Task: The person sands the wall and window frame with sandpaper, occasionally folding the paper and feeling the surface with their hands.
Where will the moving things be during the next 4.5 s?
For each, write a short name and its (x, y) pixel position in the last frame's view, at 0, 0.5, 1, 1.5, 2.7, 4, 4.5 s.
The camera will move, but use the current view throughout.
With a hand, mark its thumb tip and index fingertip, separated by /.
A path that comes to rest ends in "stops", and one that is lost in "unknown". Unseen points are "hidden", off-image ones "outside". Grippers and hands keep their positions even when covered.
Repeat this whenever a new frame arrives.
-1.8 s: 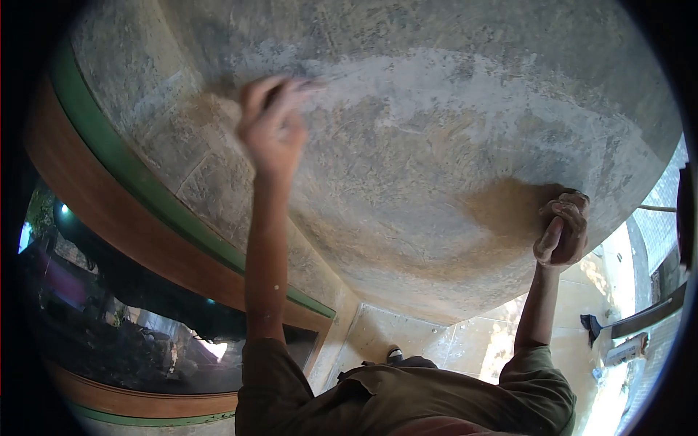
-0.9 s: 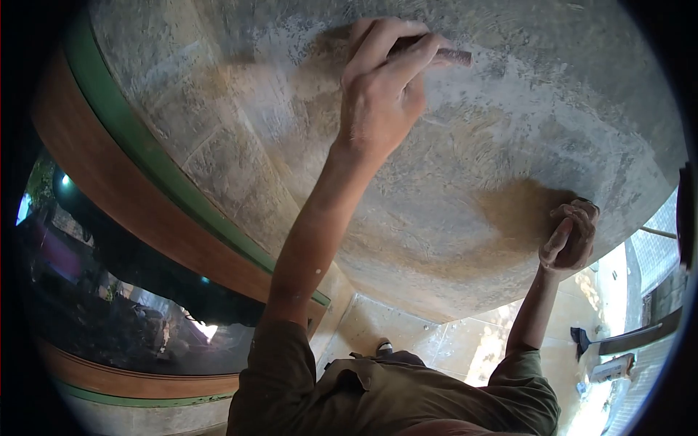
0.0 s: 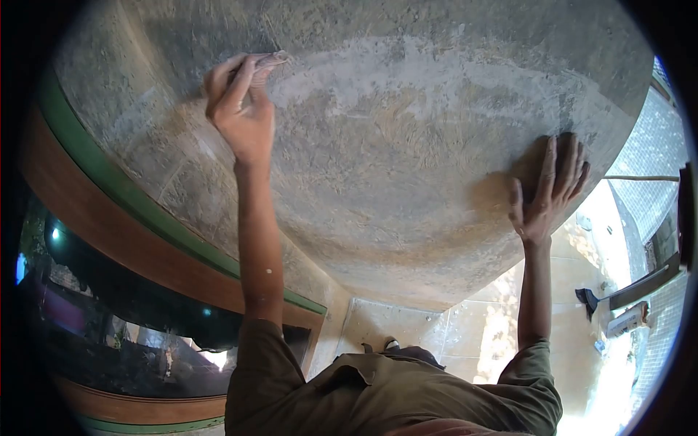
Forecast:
folded piece of sandpaper: (262, 65) (243, 54) (294, 52) (324, 62) (265, 81) (257, 88) (198, 70)
left hand: (258, 73)/(270, 52) (246, 54)/(260, 39) (310, 56)/(324, 40) (321, 63)/(348, 47) (244, 93)/(258, 78) (232, 89)/(245, 83) (198, 78)/(201, 68)

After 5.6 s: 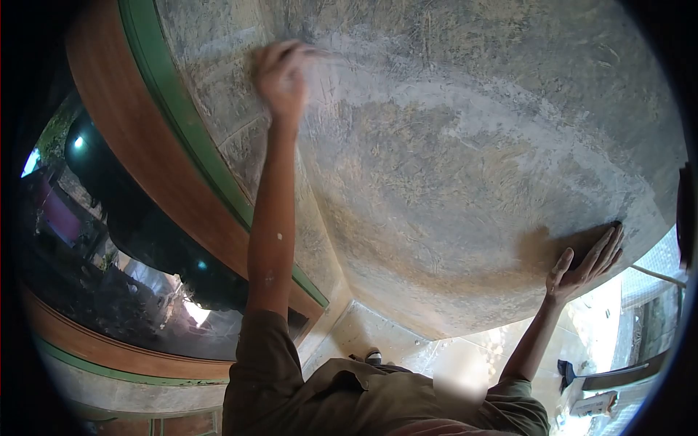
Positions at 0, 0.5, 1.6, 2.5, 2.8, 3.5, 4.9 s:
folded piece of sandpaper: (303, 54) (301, 65) (313, 119) (346, 272) (294, 245) (302, 199) (341, 74)
left hand: (311, 57)/(324, 50) (301, 66)/(307, 56) (315, 121)/(320, 115) (337, 265)/(335, 259) (287, 237)/(288, 229) (313, 212)/(302, 191) (335, 93)/(347, 68)
right hand: (572, 246)/(613, 228) (576, 250)/(615, 228) (575, 259)/(606, 234) (342, 278)/(342, 276) (302, 244)/(297, 243) (332, 202)/(335, 188) (505, 203)/(512, 196)

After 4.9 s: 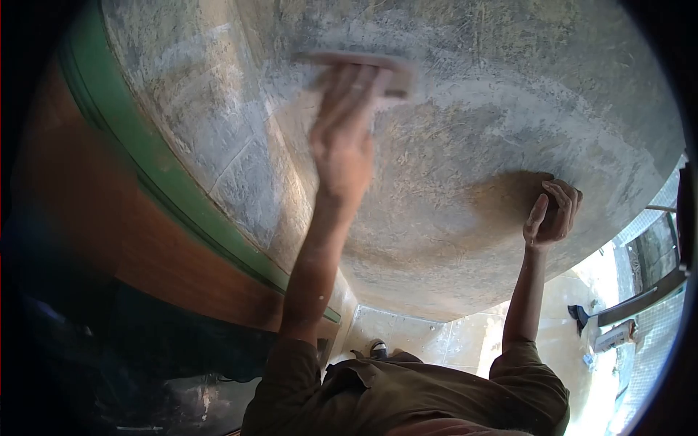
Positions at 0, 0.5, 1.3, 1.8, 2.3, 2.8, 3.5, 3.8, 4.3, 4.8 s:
folded piece of sandpaper: (362, 72) (308, 29) (420, 75) (321, 19) (412, 72) (457, 173) (397, 282) (424, 278) (520, 275) (573, 263)
left hand: (352, 97)/(375, 65) (389, 74)/(342, 26) (443, 108)/(429, 50) (396, 72)/(366, 20) (426, 108)/(416, 62) (440, 198)/(450, 177) (401, 277)/(393, 266) (426, 274)/(415, 260) (522, 264)/(516, 255) (518, 248)/(514, 226)
right hand: (543, 192)/(548, 184) (543, 192)/(547, 185) (543, 192)/(546, 185) (544, 193)/(547, 184) (541, 189)/(543, 187) (536, 201)/(540, 188) (399, 293)/(400, 276) (411, 293)/(418, 268) (506, 292)/(544, 264) (560, 276)/(593, 260)

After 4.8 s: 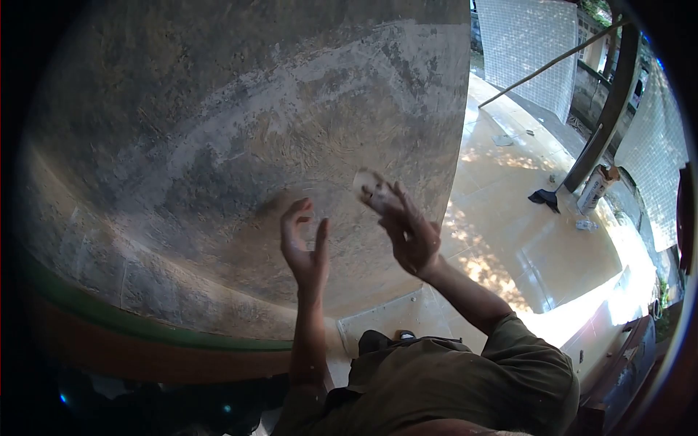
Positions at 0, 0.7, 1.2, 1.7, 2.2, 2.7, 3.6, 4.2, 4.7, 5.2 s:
folded piece of sandpaper: (380, 196) (444, 18) (430, 2) (370, 90) (407, 123) (379, 93) (431, 17) (447, 77) (437, 109) (446, 61)
left hand: (324, 219)/(306, 205) (248, 182)/(233, 159) unknown
right hand: (382, 215)/(399, 177) (440, 49)/(439, 13) (427, 33)/outside (384, 111)/(364, 85) (413, 142)/(405, 113) (394, 111)/(371, 81) (420, 55)/(410, 27) (444, 94)/(448, 66) (446, 116)/(445, 84) (454, 86)/(445, 52)

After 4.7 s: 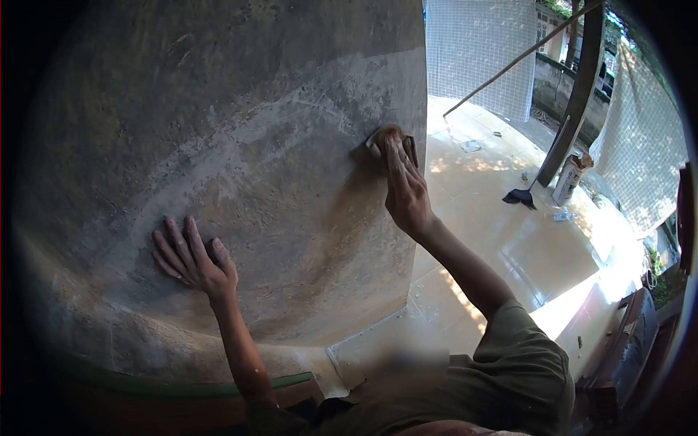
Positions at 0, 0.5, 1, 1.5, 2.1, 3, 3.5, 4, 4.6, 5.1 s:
folded piece of sandpaper: (393, 146) (399, 93) (380, 36) (266, 52) (137, 176) (86, 245) (74, 269) (86, 258) (285, 362) (409, 403)
left hand: (213, 241)/(187, 214) (213, 240)/(186, 213) (210, 243)/(188, 215) (159, 283)/(134, 263) (147, 302)/(126, 284) (168, 336)/(148, 317) (213, 324)/(176, 318) (212, 329)/(178, 318) (279, 376)/(265, 367) (407, 408)/(403, 404)
right hand: (404, 151)/(400, 119) (411, 118)/(397, 84) (348, 80)/(388, 15) (238, 122)/(269, 32) (133, 231)/(114, 169) (64, 247)/(35, 235) (91, 284)/(61, 276) (108, 260)/(77, 265) (294, 361)/(277, 352) (413, 397)/(402, 398)

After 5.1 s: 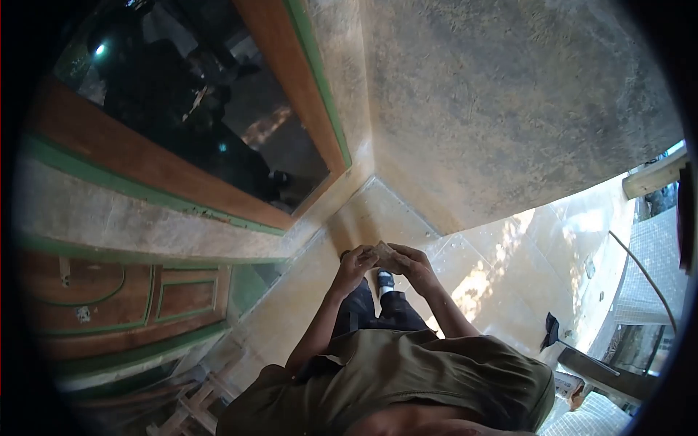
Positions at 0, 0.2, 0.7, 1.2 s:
folded piece of sandpaper: (384, 256) (362, 277) (266, 386) outside
left hand: (376, 257)/(377, 251) (349, 279)/(352, 273) (263, 394)/(253, 385) outside
right hand: (397, 255)/(387, 247) (369, 277)/(361, 268) (268, 387)/(266, 380) outside

